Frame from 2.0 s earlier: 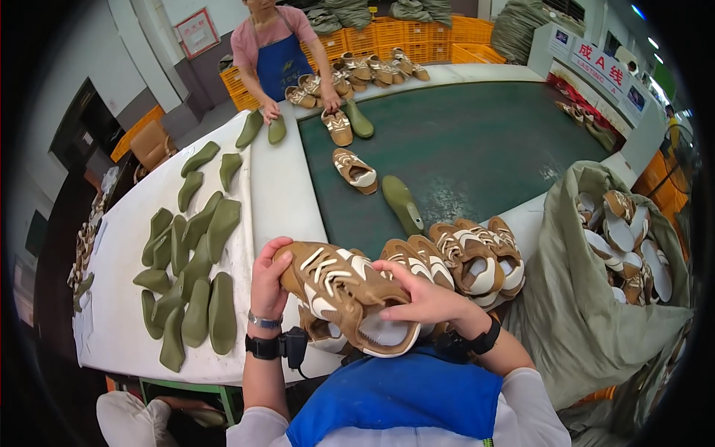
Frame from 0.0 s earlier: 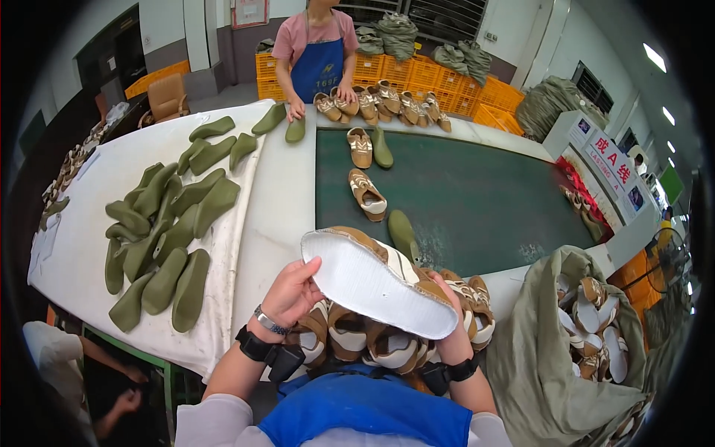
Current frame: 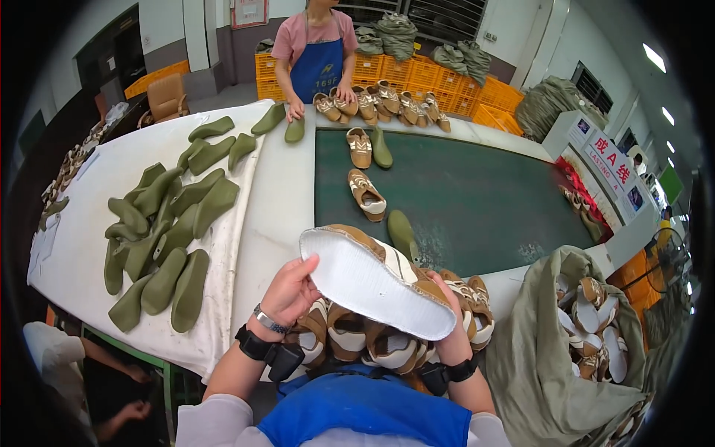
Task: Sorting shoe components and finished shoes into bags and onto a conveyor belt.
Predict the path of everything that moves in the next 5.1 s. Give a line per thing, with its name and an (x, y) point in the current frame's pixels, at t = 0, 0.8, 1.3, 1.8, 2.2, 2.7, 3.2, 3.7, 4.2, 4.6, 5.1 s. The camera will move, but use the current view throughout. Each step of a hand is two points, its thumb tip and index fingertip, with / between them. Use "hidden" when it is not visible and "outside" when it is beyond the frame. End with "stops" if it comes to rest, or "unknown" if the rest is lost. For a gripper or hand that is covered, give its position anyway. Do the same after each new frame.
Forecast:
brown and white sneaker: (378, 282) (345, 282) (355, 287) (442, 270) (446, 282) (465, 293) (468, 299) (470, 273) (349, 242) (339, 245) (327, 214)
green shoe last: (190, 291) (190, 291) (190, 291) (192, 285) (227, 255) (287, 242) (338, 236) (356, 236) stops
left hand: (311, 254)/(330, 256) (316, 262)/(355, 267) (267, 279)/(263, 262) (191, 308)/(177, 289) (231, 280)/(215, 268) (290, 250)/(301, 232) (334, 253)/(345, 250) (356, 272)/(378, 241) (327, 291)/(329, 262) (317, 284)/(315, 252) (322, 234)/(318, 212)
right hand: (438, 279)/(429, 277) (351, 349)/(353, 327) (362, 346)/(370, 324) (440, 317)/(456, 298) (445, 325)/(460, 311) (456, 334)/(472, 323) (451, 341)/(470, 333) (440, 331)/(460, 320) (485, 316)/(502, 296) (547, 365)/(550, 364) (540, 363)/(550, 361)

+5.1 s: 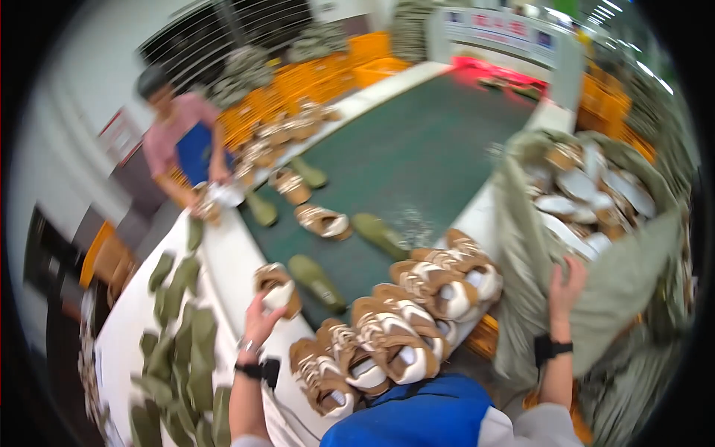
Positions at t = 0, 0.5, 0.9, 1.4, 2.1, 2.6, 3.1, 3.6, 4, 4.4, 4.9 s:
brown and white sneaker: (277, 291) (271, 267) (273, 260) (285, 253) stops
green shoe last: (222, 413) (222, 413) (222, 413) (220, 420) (241, 387) hidden hidden hidden (251, 359) stops
brown and white sneaker: (572, 158) (572, 158) (572, 158) (572, 158) (572, 158) (572, 158) (572, 158) (559, 152) (554, 164) (566, 159) (346, 353)
brown and white sneaker: (597, 166) (597, 166) (597, 166) (597, 166) (597, 166) (597, 166) (597, 166) (589, 160) (583, 169) (576, 141) (317, 289)
left hand: (285, 310)/(271, 294) (287, 287)/(280, 274) (284, 291)/(274, 275) (254, 416)/(231, 404) (259, 406)/(239, 402) (264, 366)/(250, 352) (256, 333)/(251, 324) (313, 323)/(305, 303) (385, 352)/(380, 331) (372, 377)/(364, 357) (337, 378)/(295, 357)
right hand: (558, 267)/(567, 259) (569, 269)/(575, 259) (569, 269)/(576, 260) (567, 253)/(572, 244) (564, 249)/(572, 238) (549, 260)/(558, 252) (547, 268)/(554, 258) (561, 182)/(567, 150) (562, 177)/(560, 169) (576, 152)/(578, 142) (353, 331)/(338, 334)

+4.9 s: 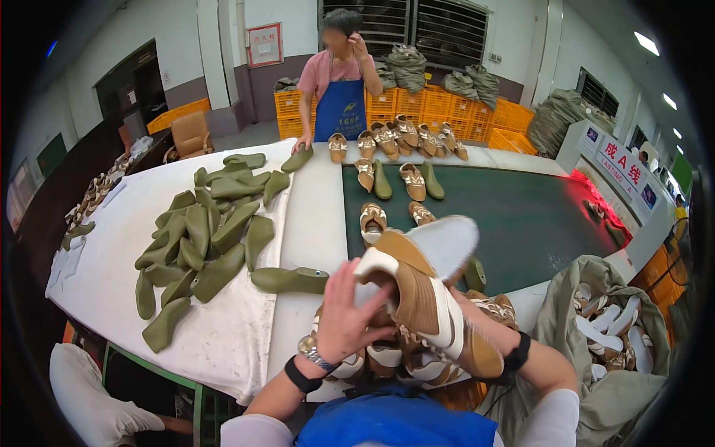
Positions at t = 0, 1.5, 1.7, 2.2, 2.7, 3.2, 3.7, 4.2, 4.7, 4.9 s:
green shoe last: (288, 280) (288, 280) (288, 280) (288, 280) (304, 279) (314, 258) (315, 267) stops
brown and white sneaker: (430, 307) (341, 260) (327, 265) (333, 264) (315, 202) stops
brown and white sneaker: (436, 251) (394, 263) (405, 261) (468, 282) (490, 308) (477, 314) (483, 299) (487, 285) (537, 332) (578, 322)
left hand: (390, 329)/(388, 286) (344, 300)/(360, 292) (352, 298)/(367, 289) (327, 277)/(332, 270) (319, 271)/(311, 269) (319, 264)/(320, 250) (313, 280)/(309, 261) (307, 281)/(302, 264) stops
right hand: (442, 296)/(419, 296) (411, 261)/(394, 251) (425, 318)/(414, 265) (487, 310)/(488, 291) (504, 340)/(506, 326) (500, 343)/(502, 331) (490, 349)/(504, 322) (449, 368)/(450, 358) (498, 361)/(504, 353) (540, 365)/(550, 346)

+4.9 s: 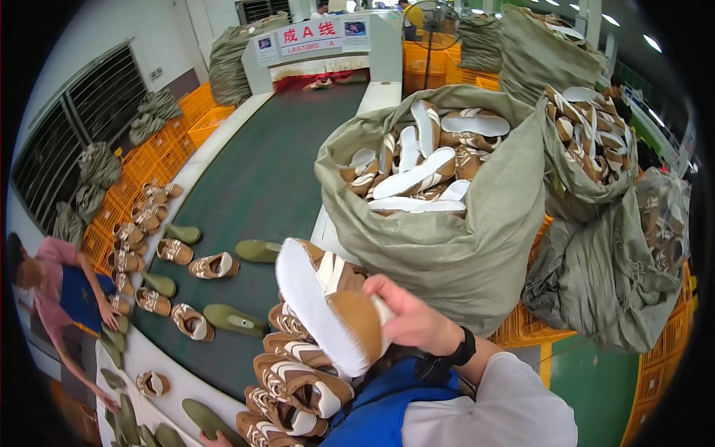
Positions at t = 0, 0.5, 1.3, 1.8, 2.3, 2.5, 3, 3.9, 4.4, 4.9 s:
green shoe last: (212, 422) hidden hidden hidden (177, 445) (177, 445) (198, 390) (213, 368) stops
brown and white sneaker: (331, 307) (286, 372) (278, 307) (345, 292) (327, 287) (330, 277) (326, 276) (268, 320) (258, 352) (260, 356)
left hand: (218, 431)/(204, 431) (217, 432)/(201, 433) (218, 428)/(198, 427) (211, 406)/(193, 391) outside (205, 409)/(183, 392) (214, 392)/(202, 383) (286, 371)/(235, 336) (265, 391)/(215, 379) (255, 400)/(237, 394)
right hand: (374, 336)/(359, 307) (351, 436)/(303, 423) (329, 386)/(310, 384) (349, 359)/(322, 352) (336, 363)/(312, 359) (340, 355)/(317, 350) (338, 355)/(318, 348) (316, 390)/(299, 390) (277, 370)/(254, 364) (285, 380)/(260, 386)

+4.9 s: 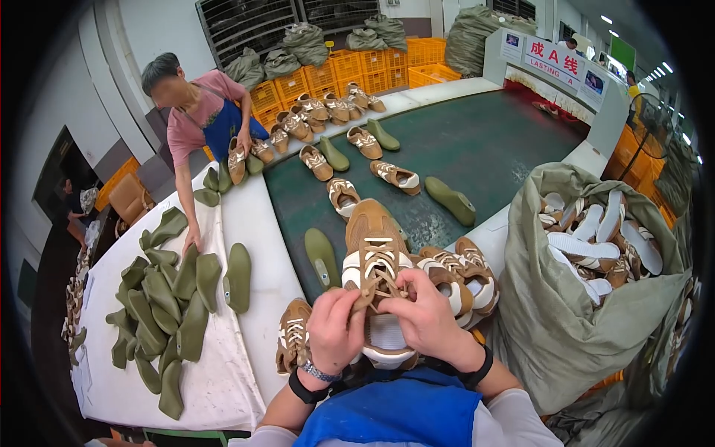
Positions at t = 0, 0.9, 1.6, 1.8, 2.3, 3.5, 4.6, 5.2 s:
brown and white sneaker: (378, 279) (362, 292) (282, 364) (277, 386) (260, 389) (273, 218) stops
green shoe last: (237, 277) (237, 277) (237, 277) (237, 277) (237, 277) (237, 277) (237, 277) (253, 269)
green shoe last: (208, 279) (208, 279) (208, 279) (208, 279) (208, 279) (208, 279) (228, 274) (246, 292)
green shoe last: (192, 327) (192, 327) (192, 327) (192, 327) (192, 327) (192, 327) (192, 327) (207, 322)
left hand: (359, 307)/(355, 291) (342, 309)/(352, 293) (281, 387)/(279, 370) (274, 414)/(268, 397) (264, 400)/(248, 385) (258, 347)/(253, 333) (248, 293)/(239, 279) (219, 336)/(214, 342)
right hand: (401, 312)/(382, 301) (428, 300)/(418, 270) unknown

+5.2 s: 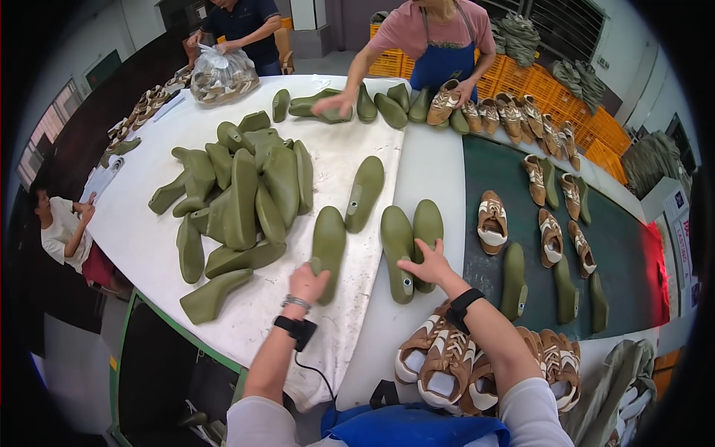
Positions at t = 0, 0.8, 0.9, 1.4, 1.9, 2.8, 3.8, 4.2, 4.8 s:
green shoe last: (327, 253) (379, 283) stops
green shoe last: (364, 193) (371, 187) (361, 178) (343, 235) (351, 257) stops
green shoe last: (241, 199) (241, 199) (241, 199) (241, 199) (248, 190) (319, 291) (313, 300) stops
green shoe last: (269, 215) (269, 215) (269, 215) (269, 215) (269, 215) (269, 215) (332, 210) (355, 162) (368, 133)
green shoe last: (280, 183) (280, 183) (280, 183) (280, 183) (280, 183) (280, 183) (280, 183) (280, 183) (327, 155)
green shoe last: (303, 177) (303, 177) (303, 177) (303, 177) (303, 177) (303, 177) (303, 177) (303, 177) (321, 136)
left hand: (328, 273)/(313, 272) (382, 197)/(372, 180) (355, 190)/(352, 177) (344, 258)/(340, 234) (277, 229)/(253, 208) (324, 300)/(306, 275) (310, 254)/(297, 223) (330, 179)/(322, 177) (353, 174)/(339, 169)
right hand: (402, 264)/(422, 239) (415, 264)/(430, 252) (411, 266)/(427, 252) (411, 262)/(427, 250) (418, 276)/(437, 264) stops

